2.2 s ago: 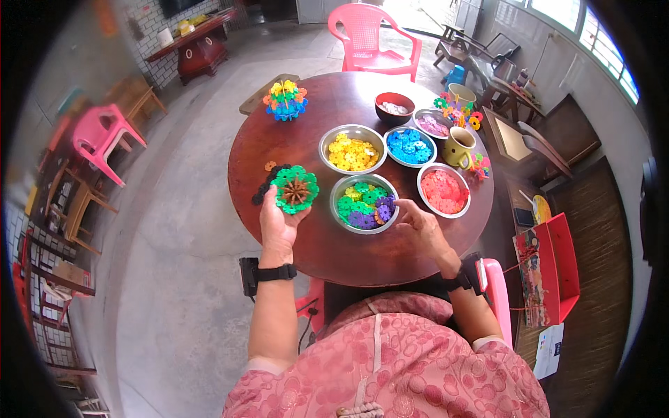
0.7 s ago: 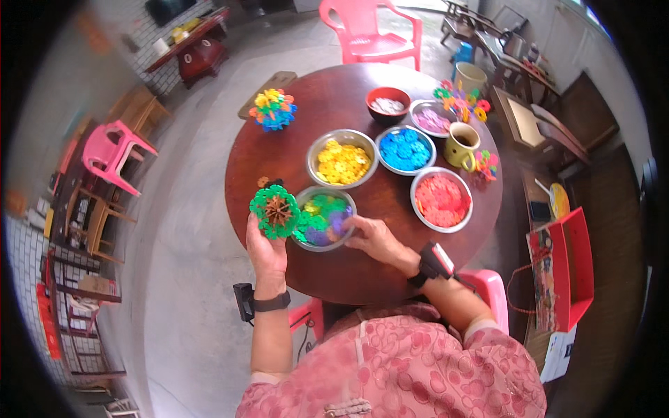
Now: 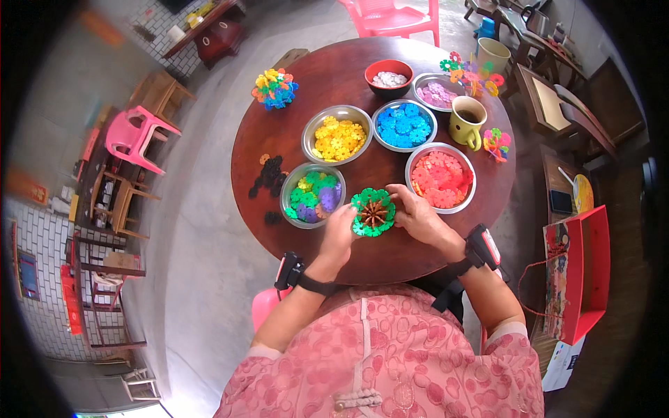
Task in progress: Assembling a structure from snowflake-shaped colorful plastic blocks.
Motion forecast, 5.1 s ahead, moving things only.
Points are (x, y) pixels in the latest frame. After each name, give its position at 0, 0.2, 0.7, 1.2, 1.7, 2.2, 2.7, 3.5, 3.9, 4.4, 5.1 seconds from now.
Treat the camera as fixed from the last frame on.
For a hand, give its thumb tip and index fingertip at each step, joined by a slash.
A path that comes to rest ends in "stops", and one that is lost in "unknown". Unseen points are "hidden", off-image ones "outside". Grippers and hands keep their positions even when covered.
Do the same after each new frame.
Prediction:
green and brown snowflake block structure: (372, 212) (375, 211) (378, 217) (376, 214) (373, 216) (377, 218) (376, 220) (376, 216) (360, 214) (347, 200) (338, 181)
metal bowl of green and purple blocks: (313, 195) (313, 195) (313, 195) (314, 191) (290, 186) (272, 143) (283, 127) stops
left hand: (353, 205)/(365, 200) (356, 211)/(367, 201) (321, 229)/(330, 225) (309, 212)/(315, 209) (286, 208)/(292, 204) (268, 161)/(277, 159) (279, 140)/(286, 139) (347, 210)/(344, 199) (349, 218)/(343, 200) (332, 204)/(328, 191) (325, 193)/(319, 177)
right hand: (395, 210)/(388, 187) (398, 209)/(389, 185) (398, 219)/(391, 194) (399, 211)/(389, 187) (395, 215)/(387, 187) (403, 219)/(392, 186) (402, 220)/(392, 187) (400, 217)/(387, 186) (382, 219)/(369, 190) (252, 357)/(229, 340) outside/(216, 414)

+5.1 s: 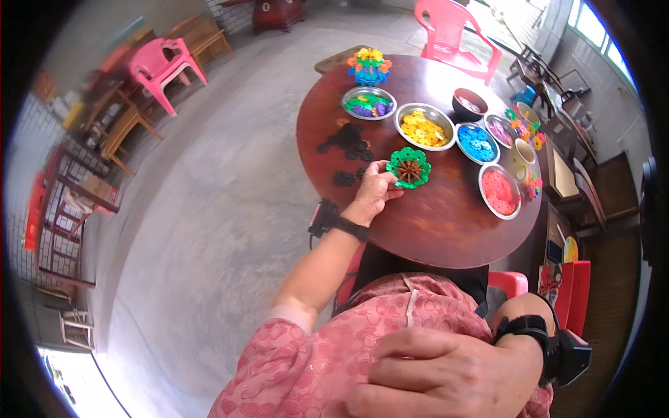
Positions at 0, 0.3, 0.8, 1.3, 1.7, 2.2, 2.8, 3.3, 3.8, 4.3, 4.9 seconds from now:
left hand: (395, 175)/(390, 159) (397, 174)/(394, 160) (395, 168)/(392, 159) (397, 173)/(391, 163) (389, 177)/(378, 155) (404, 190)/(398, 162) (409, 197)/(406, 170) (407, 194)/(405, 184) stops
right hand: outside/(352, 406) (394, 415)/(386, 392) (338, 407)/(350, 393) (407, 298)/(395, 270) (474, 174)/(472, 162) (475, 145)/(472, 139) (475, 151)/(471, 144) (475, 152)/(470, 145) (474, 155)/(474, 147) (476, 155)/(477, 148) (482, 149)/(483, 143)

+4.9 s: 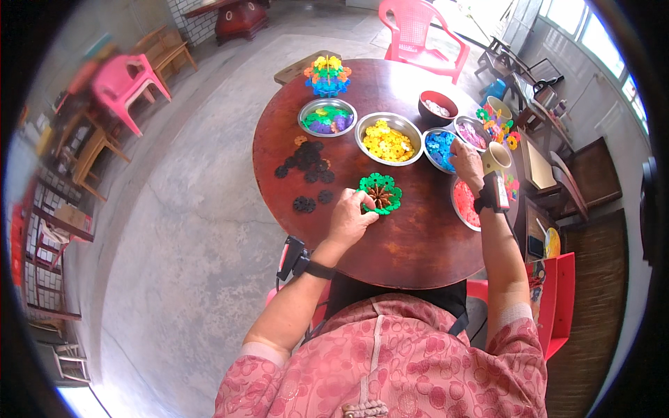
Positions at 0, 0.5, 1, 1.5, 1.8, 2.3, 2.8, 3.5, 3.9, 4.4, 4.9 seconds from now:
green and brown snowflake block structure: (378, 194) (376, 195) (375, 198) (375, 197) (373, 199) (401, 202) (400, 207) (398, 213) (397, 214) (367, 193) (372, 197)
blue snowflake block: hidden hidden hidden (410, 207) (397, 216) (409, 226) (422, 223) (419, 231) (418, 230) (416, 223) (412, 227)
left hand: (375, 213)/(369, 203) (372, 214)/(366, 206) (370, 218)/(365, 209) (370, 219)/(366, 208) (370, 217)/(367, 210) (394, 218)/(396, 211) (377, 190)/(379, 188) (393, 199)/(399, 194) (395, 204)/(396, 194) (353, 176)/(358, 167) (355, 179)/(366, 170)
right hand: (452, 155)/(454, 148) (448, 154)/(451, 147) (453, 156)/(455, 150) (414, 207)/(421, 202) (400, 218)/(405, 214) (412, 228)/(418, 223) (427, 220)/(426, 217) (422, 226)/(421, 223) (423, 225)/(422, 222) (418, 221)/(420, 216) (414, 225)/(412, 225)

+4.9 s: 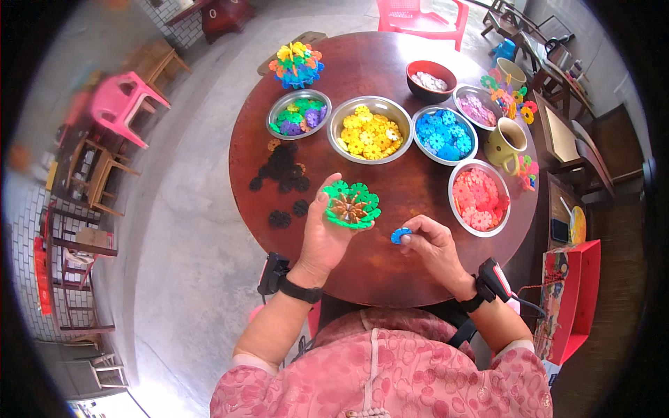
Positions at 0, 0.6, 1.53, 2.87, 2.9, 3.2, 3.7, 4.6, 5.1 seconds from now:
green and brown snowflake block structure: (350, 205) (343, 200) (364, 218) (360, 225) (359, 225) (363, 228) (361, 232) (362, 231) (371, 228)
blue snowflake block: (400, 236) (400, 236) (397, 233) (390, 242) (390, 241) (394, 246) (393, 251) (389, 246) (404, 227)
left hand: (323, 190)/(341, 173) (305, 184)/(336, 172) (344, 198)/(356, 182) (327, 201)/(350, 186) (328, 201)/(350, 186) (331, 204)/(354, 190) (331, 210)/(359, 199) (331, 210)/(357, 198) (340, 195)/(368, 190)
right hand: (403, 234)/(401, 234) (405, 228)/(400, 235) (402, 236)/(404, 235) (392, 248)/(402, 247) (393, 248)/(404, 248) (394, 252)/(407, 252) (392, 258)/(405, 258) (393, 252)/(405, 252) (407, 231)/(417, 227)

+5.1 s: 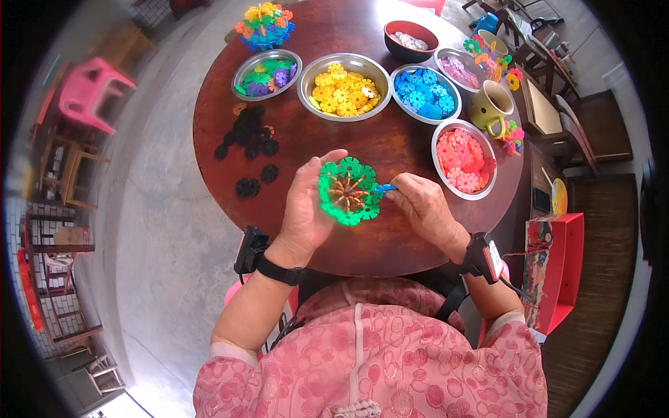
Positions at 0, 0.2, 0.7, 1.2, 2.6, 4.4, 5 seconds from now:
green and brown snowflake block structure: (349, 191) (355, 192) (335, 177) (326, 169) (324, 168) (322, 171) (327, 173)
metal bowl of blue blocks: (425, 94) (425, 94) (425, 94) (423, 100) (381, 193) stops
blue snowflake block: (385, 189) (388, 185) (367, 162) (357, 150) (356, 157) (359, 152) (358, 158)
left hand: (313, 156)/(344, 150) (331, 161)/(358, 157) (307, 154)/(334, 146) (294, 147)/(321, 140) (288, 141)/(318, 132) (285, 148)/(318, 136) (287, 147)/(317, 136)
right hand: (388, 194)/(399, 189) (391, 190)/(401, 185) (417, 132)/(414, 116) (422, 126)/(418, 124) (403, 222)/(402, 214) (423, 185)/(427, 178) (387, 197)/(385, 180)

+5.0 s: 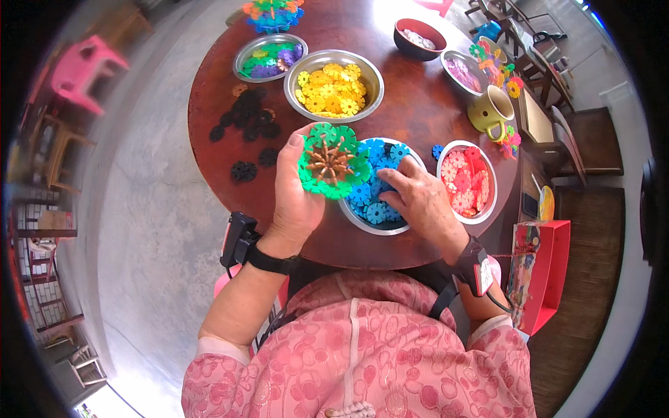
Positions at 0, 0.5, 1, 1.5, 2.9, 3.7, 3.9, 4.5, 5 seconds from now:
green and brown snowflake block structure: (331, 161) (339, 167) (346, 174) (348, 175) (330, 167) (317, 152) (318, 157) (345, 170) (346, 169)
blue snowflake block: (365, 148) (371, 150) (377, 151) (379, 151) hidden (349, 126) (353, 133) (379, 150) (378, 140)
blue snowflake block: hidden hidden (399, 189) (400, 195) hidden (356, 150) (358, 157) (378, 179) (385, 165)
right hand: (387, 191)/(386, 173) (393, 192)/(394, 182) (397, 195)/(406, 188) (399, 199)/(405, 194) (398, 193)/(401, 181) (369, 199)/(368, 183) (371, 200)/(370, 186) (387, 207)/(395, 198) (392, 208)/(402, 199)

